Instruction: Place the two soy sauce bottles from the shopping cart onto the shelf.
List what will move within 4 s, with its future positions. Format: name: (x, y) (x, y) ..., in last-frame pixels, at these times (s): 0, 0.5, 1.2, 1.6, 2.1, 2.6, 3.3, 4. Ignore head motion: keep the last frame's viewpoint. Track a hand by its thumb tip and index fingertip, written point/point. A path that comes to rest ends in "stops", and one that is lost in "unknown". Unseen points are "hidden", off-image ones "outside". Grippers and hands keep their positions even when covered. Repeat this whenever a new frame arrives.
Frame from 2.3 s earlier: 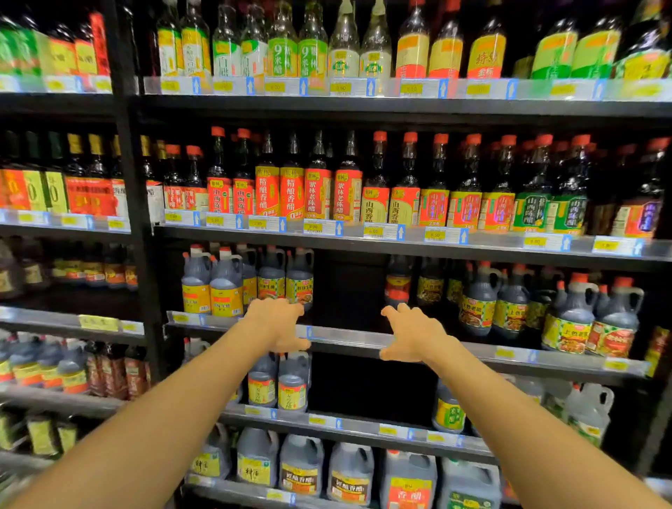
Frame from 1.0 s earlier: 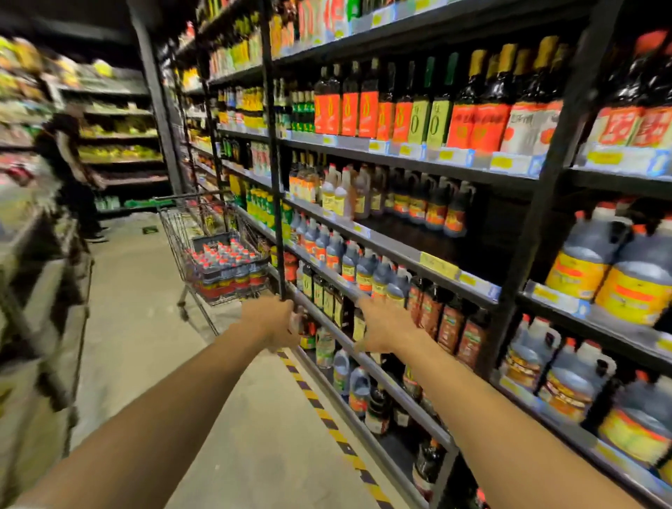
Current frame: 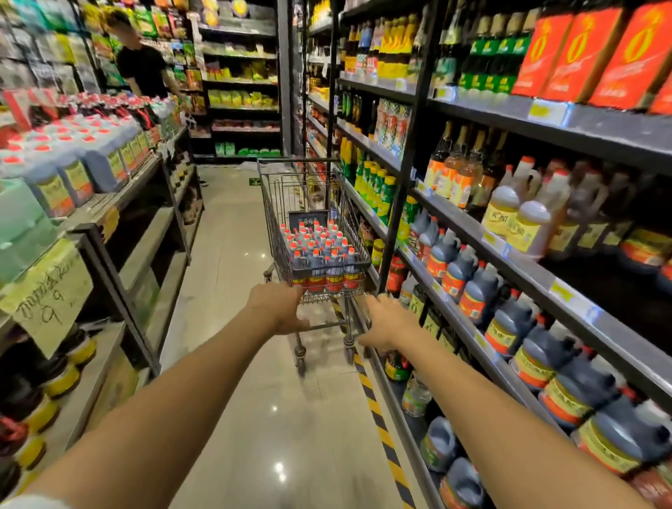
soy sauce jug with red label: (316, 272) (316, 272) (316, 272) (316, 272) (316, 272) (316, 272) (323, 280) (324, 285)
left hand: (312, 319)/(298, 292) (308, 266)/(298, 251) (302, 228)/(298, 221) (285, 225)/(286, 216) (294, 232)/(300, 224) (297, 256)/(303, 259) (311, 259)/(310, 260) (295, 277)/(315, 274)
right hand: (355, 339)/(367, 298) (337, 273)/(350, 255) (331, 240)/(341, 232) (307, 239)/(319, 235) (314, 244)/(322, 241) (311, 267)/(316, 262) (314, 269)/(324, 270) (315, 275)/(328, 272)

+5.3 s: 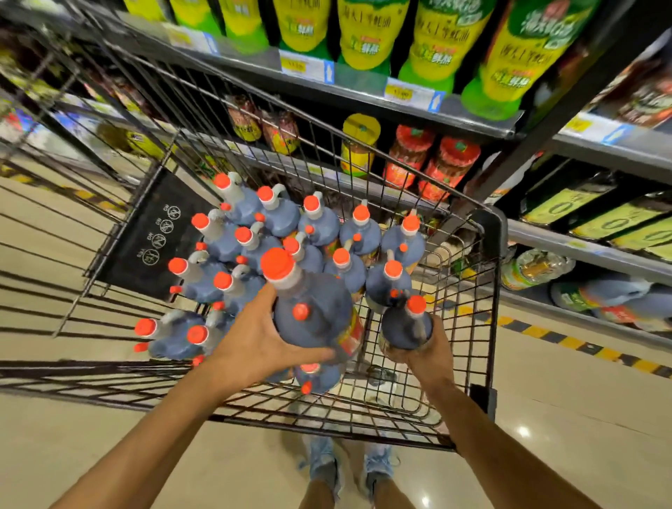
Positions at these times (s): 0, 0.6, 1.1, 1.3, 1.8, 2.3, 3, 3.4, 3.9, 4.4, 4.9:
soy sauce jug with red label: (313, 312) (387, 252) hidden hidden hidden hidden hidden hidden hidden hidden hidden
soy sauce jug with red label: (406, 325) (583, 220) hidden hidden hidden hidden hidden hidden hidden hidden hidden
left hand: (335, 356)/(311, 289) (453, 330)/(360, 217) unknown
right hand: (384, 347)/(415, 319) outside/(618, 156) unknown

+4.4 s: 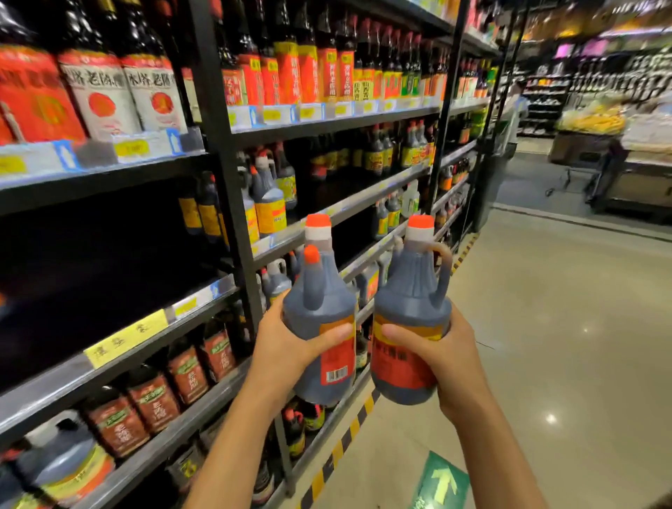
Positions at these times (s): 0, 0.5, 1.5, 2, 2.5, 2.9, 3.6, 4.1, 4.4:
soy sauce jug with red label: (320, 320) (363, 230) (347, 163) (329, 178) (321, 183) (321, 181) (307, 177) stops
soy sauce jug with red label: (411, 319) (419, 229) (370, 155) (350, 170) (338, 177) (337, 175) (325, 174) (314, 173) (315, 174)
left hand: (346, 333)/(319, 285) (381, 232)/(362, 210) (368, 173)/(349, 151) (350, 183)/(326, 167) (338, 185)/(321, 171) (336, 180)/(309, 169) (320, 179)/(297, 168) (315, 175)/(294, 164) (315, 175)/(293, 161)
right hand: (388, 336)/(407, 291) (404, 231)/(415, 211) (374, 163)/(370, 140) (360, 179)/(348, 161) (348, 181)/(335, 167) (347, 178)/(341, 161) (337, 178)/(330, 163) (325, 177)/(322, 163) (325, 177)/(322, 164)

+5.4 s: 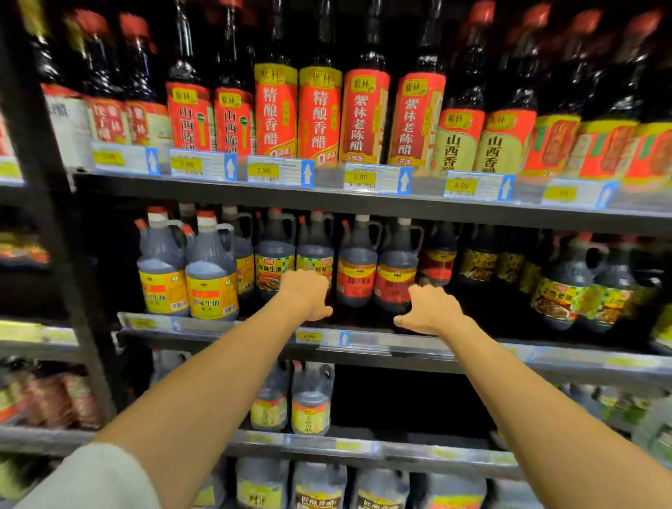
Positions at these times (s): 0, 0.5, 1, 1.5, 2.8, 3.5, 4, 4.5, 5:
left hand: (333, 305)/(316, 287) (286, 335)/(268, 308) outside outside outside outside outside outside outside
right hand: (395, 318)/(412, 298) (331, 326)/(342, 297) outside outside outside outside outside outside outside

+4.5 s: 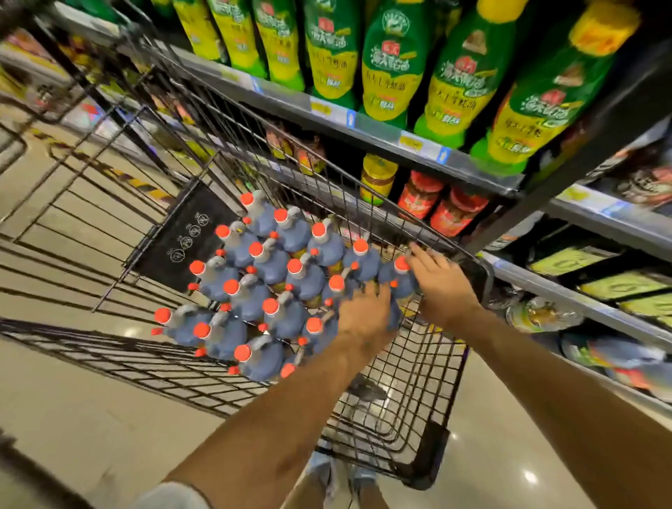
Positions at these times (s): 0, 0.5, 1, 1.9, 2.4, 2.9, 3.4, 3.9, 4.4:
soy sauce jug with red label: (386, 313) (369, 341) (370, 339) (375, 332) (363, 331) (290, 339) (211, 376) hidden hidden
soy sauce jug with red label: (400, 277) (395, 279) (389, 292) (389, 291) (389, 299) (388, 310) (420, 475) hidden hidden
left hand: (393, 322)/(383, 280) (352, 345)/(368, 333) (381, 353)/(368, 322) (394, 356)/(365, 328) (376, 371)/(349, 332) (315, 377)/(288, 334) outside/(218, 389) unknown
right hand: (418, 302)/(409, 250) (405, 292)/(400, 256) (386, 298)/(397, 282) (383, 313)/(393, 283) (374, 311)/(383, 304) (367, 348)/(382, 296) unknown

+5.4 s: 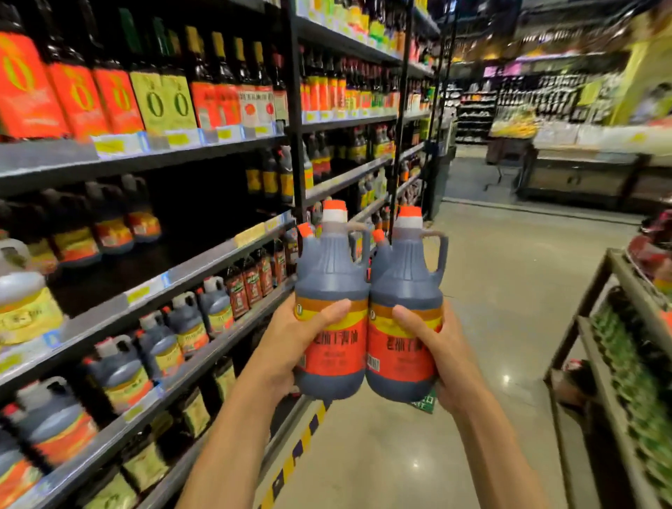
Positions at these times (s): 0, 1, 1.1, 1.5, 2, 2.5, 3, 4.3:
soy sauce jug with red label: (332, 309) (408, 201) (410, 198) (412, 183) (408, 164) (397, 152) (378, 147) (346, 154)
soy sauce jug with red label: (404, 313) (440, 199) (440, 195) (437, 181) (427, 163) (409, 150) (388, 145) (356, 148)
left hand: (353, 308)/(342, 287) (413, 191)/(409, 195) (415, 189)/(413, 192) (416, 177)/(414, 179) (416, 156)/(407, 162) (406, 145)/(391, 152) (386, 139)/(369, 146) (353, 153)/(337, 149)
right hand: (391, 313)/(399, 284) (438, 191)/(434, 195) (440, 186)/(435, 191) (436, 176)/(435, 177) (427, 156)/(423, 159) (411, 149)/(402, 148) (389, 143)/(382, 141) (362, 149)/(348, 147)

